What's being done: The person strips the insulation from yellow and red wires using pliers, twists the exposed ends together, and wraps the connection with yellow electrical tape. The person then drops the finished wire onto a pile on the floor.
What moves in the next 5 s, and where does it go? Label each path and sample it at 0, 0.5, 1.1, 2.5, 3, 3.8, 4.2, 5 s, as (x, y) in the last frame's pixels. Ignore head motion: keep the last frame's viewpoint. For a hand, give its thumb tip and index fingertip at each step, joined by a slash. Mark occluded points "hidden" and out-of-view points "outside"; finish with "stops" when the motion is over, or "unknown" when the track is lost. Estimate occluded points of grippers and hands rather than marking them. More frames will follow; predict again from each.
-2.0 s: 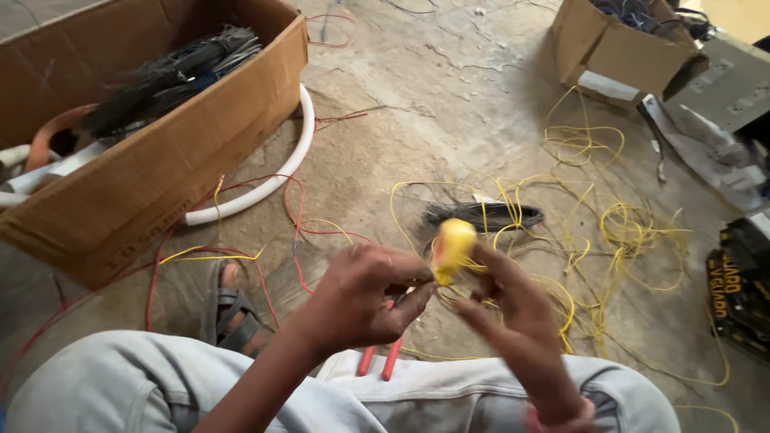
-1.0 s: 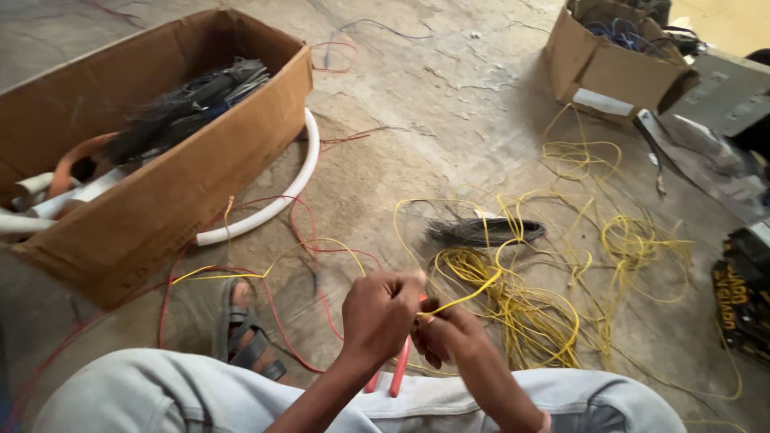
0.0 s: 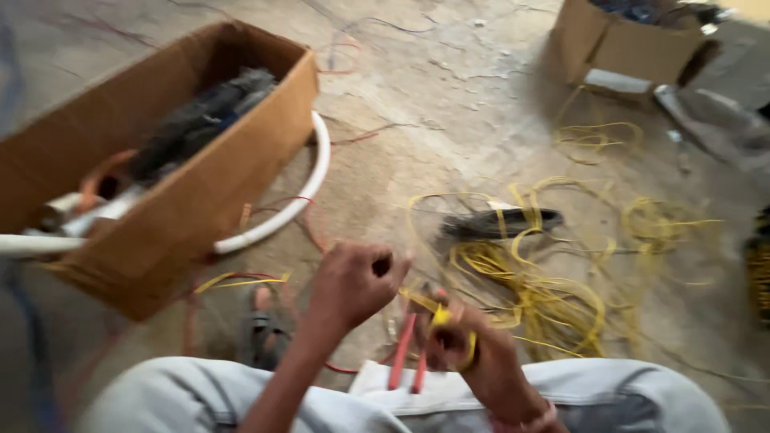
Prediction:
yellow electrical tape roll: (455, 343) (685, 287) (525, 319) (511, 325) (631, 300) (638, 314) (523, 311) (665, 296)
long red wire: (319, 241) (424, 254) (451, 287) (451, 295) (488, 271) (433, 229) (467, 280) (495, 259)
long yellow wire: (529, 271) (599, 253) (626, 247) stops
short yellow wire: (244, 280) (244, 280) (244, 280) (244, 280) (244, 280) (244, 280) (244, 280) (277, 343)
left hand: (406, 255)/(383, 271) (375, 260)/(371, 263) (427, 298)/(428, 292) (416, 304)/(421, 300) (379, 280)/(378, 280) (374, 253)/(380, 250) (439, 295)/(432, 293) (395, 271)/(397, 276)
right hand: (459, 319)/(438, 335) (715, 254)/(698, 257) (534, 265)/(485, 285) (526, 290)/(505, 286) (634, 257)/(626, 262) (664, 270)/(643, 264) (534, 274)/(523, 271) (681, 259)/(672, 250)

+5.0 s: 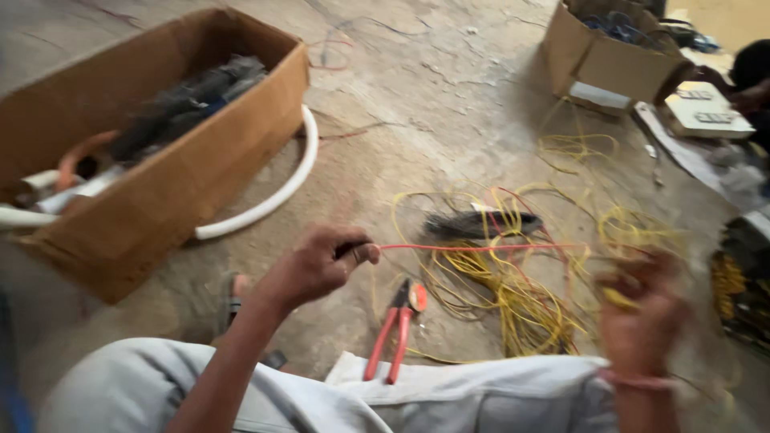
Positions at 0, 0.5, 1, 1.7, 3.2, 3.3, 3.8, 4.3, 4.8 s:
yellow electrical tape roll: (621, 289) (488, 314) (453, 317) (513, 325) (612, 313) (558, 323) (709, 318) (500, 288) (654, 264)
long red wire: (469, 248) (446, 285) (443, 285) (431, 278) (508, 254) (499, 286) (443, 216) (473, 255) (503, 235)
short yellow wire: (281, 337) (271, 349) (285, 346) hidden hidden hidden hidden (296, 258) (296, 258)
white corrugated conduit: (286, 192) (286, 192) (286, 192) (286, 192) (286, 192) (286, 192) (235, 267) (194, 302) (194, 302)
left hand: (373, 254)/(375, 259) (423, 291)/(418, 289) (407, 287)/(415, 283) (397, 272)/(399, 269) (316, 216)/(305, 158) (444, 290)/(456, 229) (363, 198)/(359, 197) (462, 267)/(452, 259) (407, 236)/(409, 234)
right hand: (636, 255)/(630, 247) (497, 273)/(476, 282) (480, 272)/(455, 282) (543, 293)/(513, 287) (679, 266)/(634, 258) (683, 268)/(637, 261) (634, 276)/(620, 284) (501, 263)/(479, 251) (684, 232)/(672, 244)

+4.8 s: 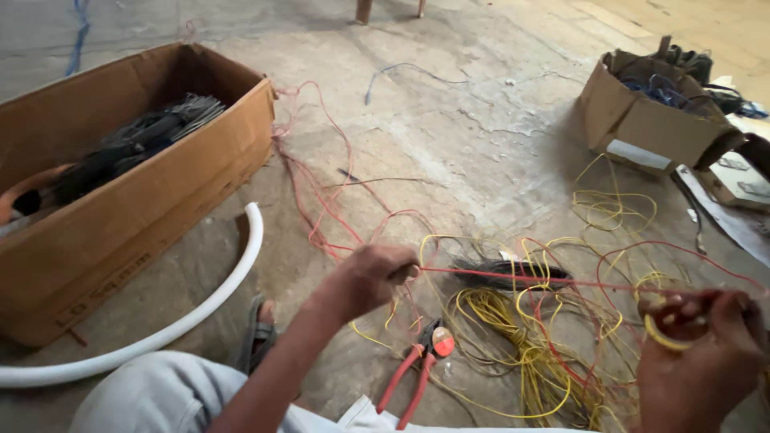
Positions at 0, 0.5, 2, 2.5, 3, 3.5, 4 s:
yellow electrical tape roll: (674, 325) (670, 346) (698, 355) (757, 369) (664, 353) (589, 323) (461, 302)
long red wire: (505, 278) (491, 305) (494, 330) (506, 320) (473, 291) (438, 269) (431, 265)
left hand: (404, 270)/(406, 268) (381, 280)/(385, 266) (426, 311)/(426, 268) (437, 324)/(437, 294) (423, 286)/(431, 261) (413, 275)/(429, 236) (410, 272)/(438, 230)
right hand: (708, 292)/(695, 304) (732, 311)/(704, 323) (759, 326)/(733, 331) outside (702, 316)/(679, 316) (561, 301)/(590, 293) (435, 289)/(434, 265)

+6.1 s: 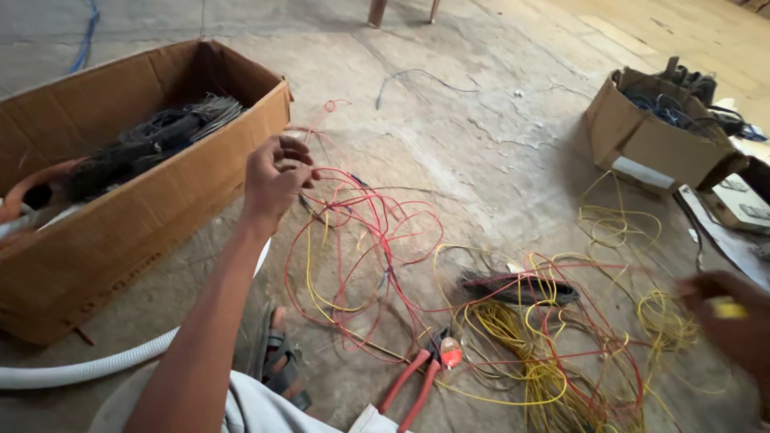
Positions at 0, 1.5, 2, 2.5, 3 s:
yellow electrical tape roll: (725, 310) hidden hidden (684, 214) (657, 309)
long red wire: (379, 229) (378, 208) (546, 190) (582, 230) (578, 283)
short yellow wire: (315, 289) (312, 335) (380, 334) (430, 332) (445, 215)
left hand: (308, 169)/(308, 154) (314, 112)/(336, 87) (352, 276)/(364, 223) (436, 325)/(428, 267) (383, 204)/(374, 217)
right hand: (720, 290)/(739, 274) (435, 289)/(428, 278) (585, 151)/(583, 148) (658, 188)/(669, 189) (640, 296)/(643, 293)

